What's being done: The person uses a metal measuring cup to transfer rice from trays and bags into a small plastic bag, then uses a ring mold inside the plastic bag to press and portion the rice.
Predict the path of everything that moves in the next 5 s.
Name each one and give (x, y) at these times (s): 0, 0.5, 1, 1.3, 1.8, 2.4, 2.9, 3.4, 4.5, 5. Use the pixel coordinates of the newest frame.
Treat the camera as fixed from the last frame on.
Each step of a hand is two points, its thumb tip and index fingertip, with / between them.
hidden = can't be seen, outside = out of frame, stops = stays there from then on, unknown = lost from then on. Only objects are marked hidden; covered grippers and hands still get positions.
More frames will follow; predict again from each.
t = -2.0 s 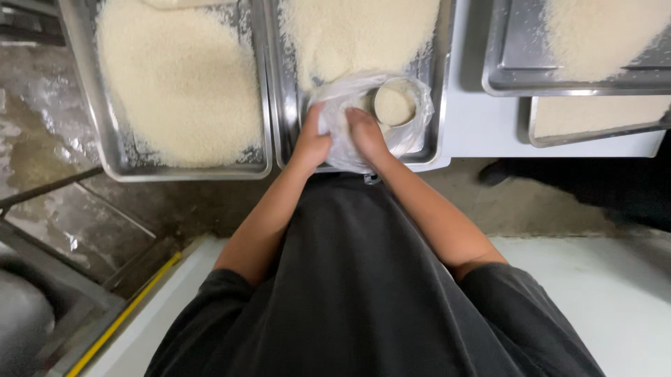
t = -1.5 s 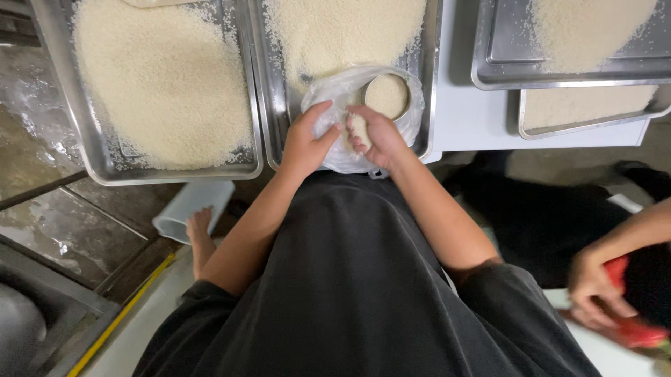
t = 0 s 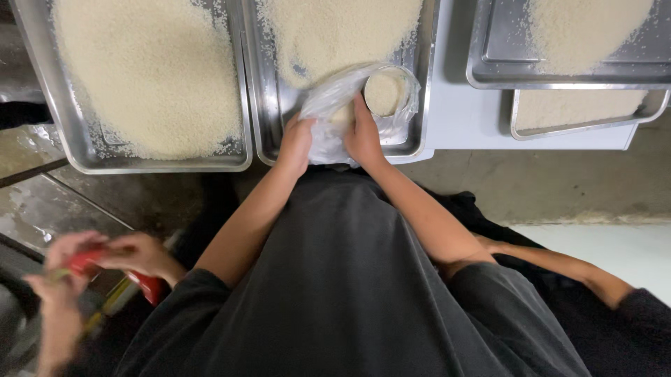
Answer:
metal measuring cup: (386, 93) (386, 93) (386, 93) (386, 93) (386, 93) (386, 93) (386, 93) (386, 93) (382, 103) (428, 117)
left hand: (312, 118)/(321, 111) (321, 119)/(327, 107) (308, 112)/(309, 111) (309, 111)/(310, 106) (312, 104)/(324, 96) (309, 113)/(322, 104) (305, 106)/(317, 102) (319, 108)/(311, 106) (315, 138)/(313, 115) (318, 131)/(310, 109)
right hand: (355, 124)/(357, 93) (354, 100)/(338, 97) (367, 96)/(356, 100) (392, 102)/(390, 85) (341, 99)/(357, 80) (349, 101)/(333, 100) (392, 93)/(375, 89) (365, 152)/(358, 131) (393, 111)/(389, 122) (438, 123)/(427, 125)

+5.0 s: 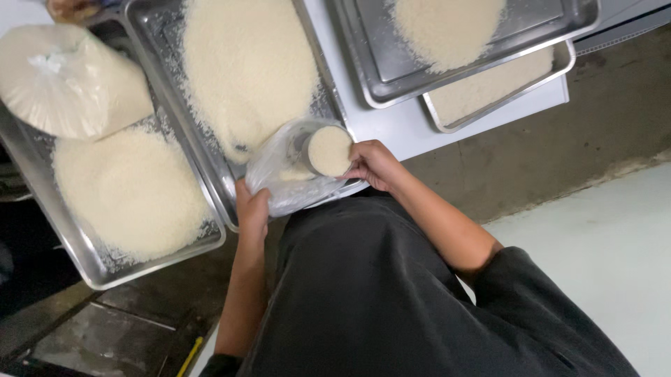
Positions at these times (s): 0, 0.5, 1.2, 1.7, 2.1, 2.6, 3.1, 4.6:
metal measuring cup: (328, 151) outside outside outside outside outside outside outside
nearly empty translucent plastic bag: (290, 168) (293, 165) (293, 148) stops
left hand: (266, 191)/(255, 175) (270, 194)/(253, 187) (480, 40)/(491, 2) (466, 29)/outside (440, 45)/(439, 15) (487, 24)/outside (433, 45)/(426, 15) (429, 48)/(424, 19)
right hand: (350, 150)/(344, 154) (505, 22)/(502, 22) (565, 3)/outside (563, 14)/(552, 8) (574, 7)/(561, 4) (577, 6)/(564, 3) (575, 5)/(560, 2) outside

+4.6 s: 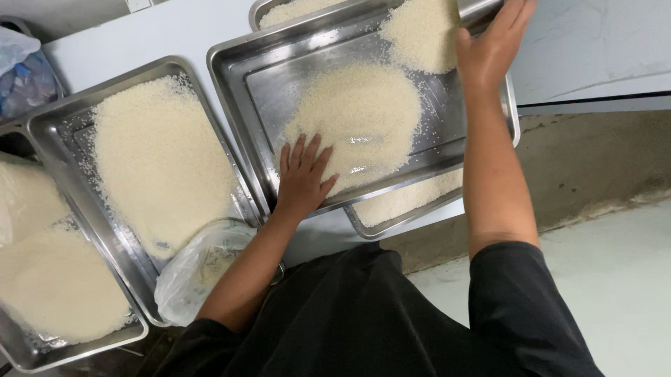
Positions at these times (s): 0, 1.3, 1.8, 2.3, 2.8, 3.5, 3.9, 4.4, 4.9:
metal measuring cup: (478, 10) (386, 101) (365, 81) (365, 81) (365, 81) (365, 81) (365, 81) (373, 80) (392, 99)
left hand: (335, 176)/(329, 149) (325, 102)/(326, 79) (354, 139)/(348, 114) (334, 127)/(353, 121) (343, 51)/(365, 46) (349, 133)/(354, 122) (349, 108)/(370, 88) (384, 120)/(366, 53) (398, 134)/(386, 70)
right hand: (465, 32)/outside (425, 110)/(423, 99) (430, 113)/(423, 109) (372, 131)/(360, 135) (440, 86)/(428, 71) (369, 134)/(361, 121) (391, 111)/(371, 98) (437, 100)/(423, 93) (408, 120)/(405, 106)

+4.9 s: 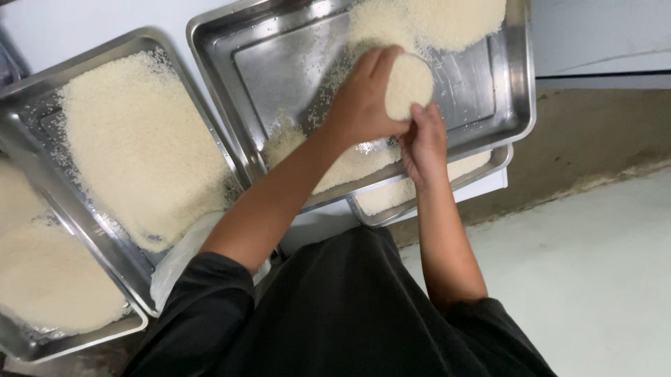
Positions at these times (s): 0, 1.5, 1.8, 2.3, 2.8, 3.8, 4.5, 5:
metal measuring cup: (406, 87) (515, 21) (513, 19) (411, 105) (371, 100) (308, 75) stops
nearly empty translucent plastic bag: (183, 257) (183, 257) (183, 257) (183, 257) (183, 257) (183, 257) (201, 278) (175, 310)
left hand: (409, 123)/(398, 50) (344, 175)/(354, 154) (284, 166)/(283, 141) (336, 169)/(297, 131) (297, 150)/(289, 129) (268, 175)/(263, 159) (183, 303)/(163, 290) (134, 356)/(131, 336)
right hand: (420, 108)/(416, 91) (495, 52)/(553, 18) (487, 61)/(544, 25) (430, 122)/(435, 105) (401, 112)/(403, 100) (336, 107)/(340, 90) (234, 267)/(224, 264) (223, 282)/(193, 269)

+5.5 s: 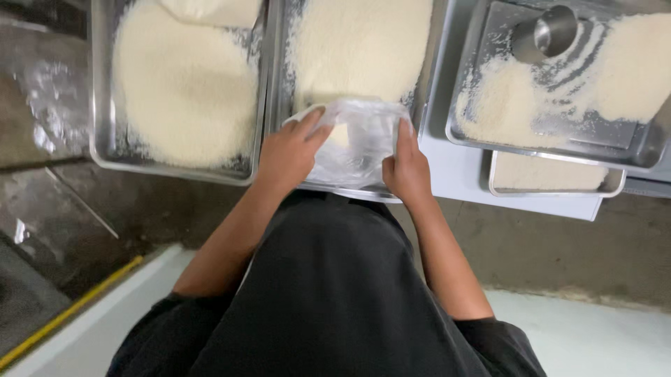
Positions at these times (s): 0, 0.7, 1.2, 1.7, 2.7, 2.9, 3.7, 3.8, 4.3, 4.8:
nearly empty translucent plastic bag: (353, 143) (359, 153) (359, 137) (355, 148) (414, 17) stops
full knotted bag of rice: (213, 9) (213, 9) (213, 9) outside (333, 151) (348, 153) stops
left hand: (302, 139)/(327, 119) (311, 155)/(322, 119) (297, 63)/(264, 21) outside (331, 130)/(321, 136) (361, 151)/(353, 149) (363, 156)/(358, 151) (360, 154)/(357, 150) (363, 148)/(360, 148) (362, 144)/(360, 135)
right hand: (395, 153)/(406, 114) (408, 163)/(410, 128) (366, 191)/(381, 144) (384, 176)/(379, 157) (430, 62)/(457, 21) (416, 127)/(420, 111) (370, 154)/(380, 147) (369, 153)/(380, 146) (372, 152)/(365, 133) (369, 143)/(373, 139)

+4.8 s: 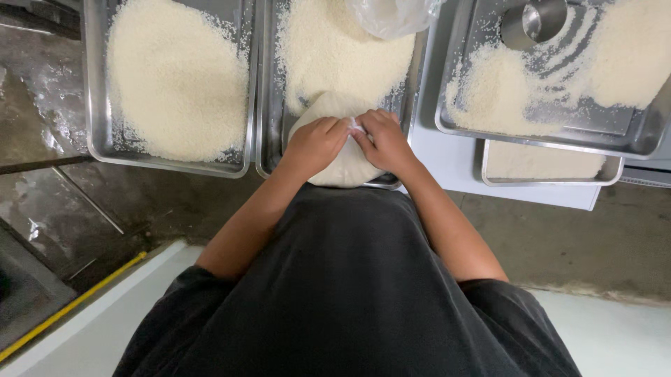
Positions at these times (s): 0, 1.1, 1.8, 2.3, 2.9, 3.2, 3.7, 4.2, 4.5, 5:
full knotted bag of rice: (339, 139) (345, 140) (346, 139) (348, 142) (353, 141) (345, 143) (343, 146) (342, 152) (340, 155) (350, 146)
left hand: (347, 133)/(345, 125) (349, 137)/(347, 132) (340, 141)/(341, 140) (348, 156)/(344, 147) (345, 145)/(347, 133) (344, 140)/(348, 131) (341, 123)/(341, 110) (354, 119)/(353, 99) (364, 128)/(369, 98) (349, 154)/(358, 119)
right hand: (354, 133)/(358, 129) (363, 140)/(358, 134) (358, 145)/(356, 140) (358, 149)/(358, 145) (364, 150)/(360, 135) (358, 147)/(360, 139) (363, 149)/(368, 145) (357, 147)/(366, 149) (369, 167)/(374, 158) (370, 155)/(367, 143)

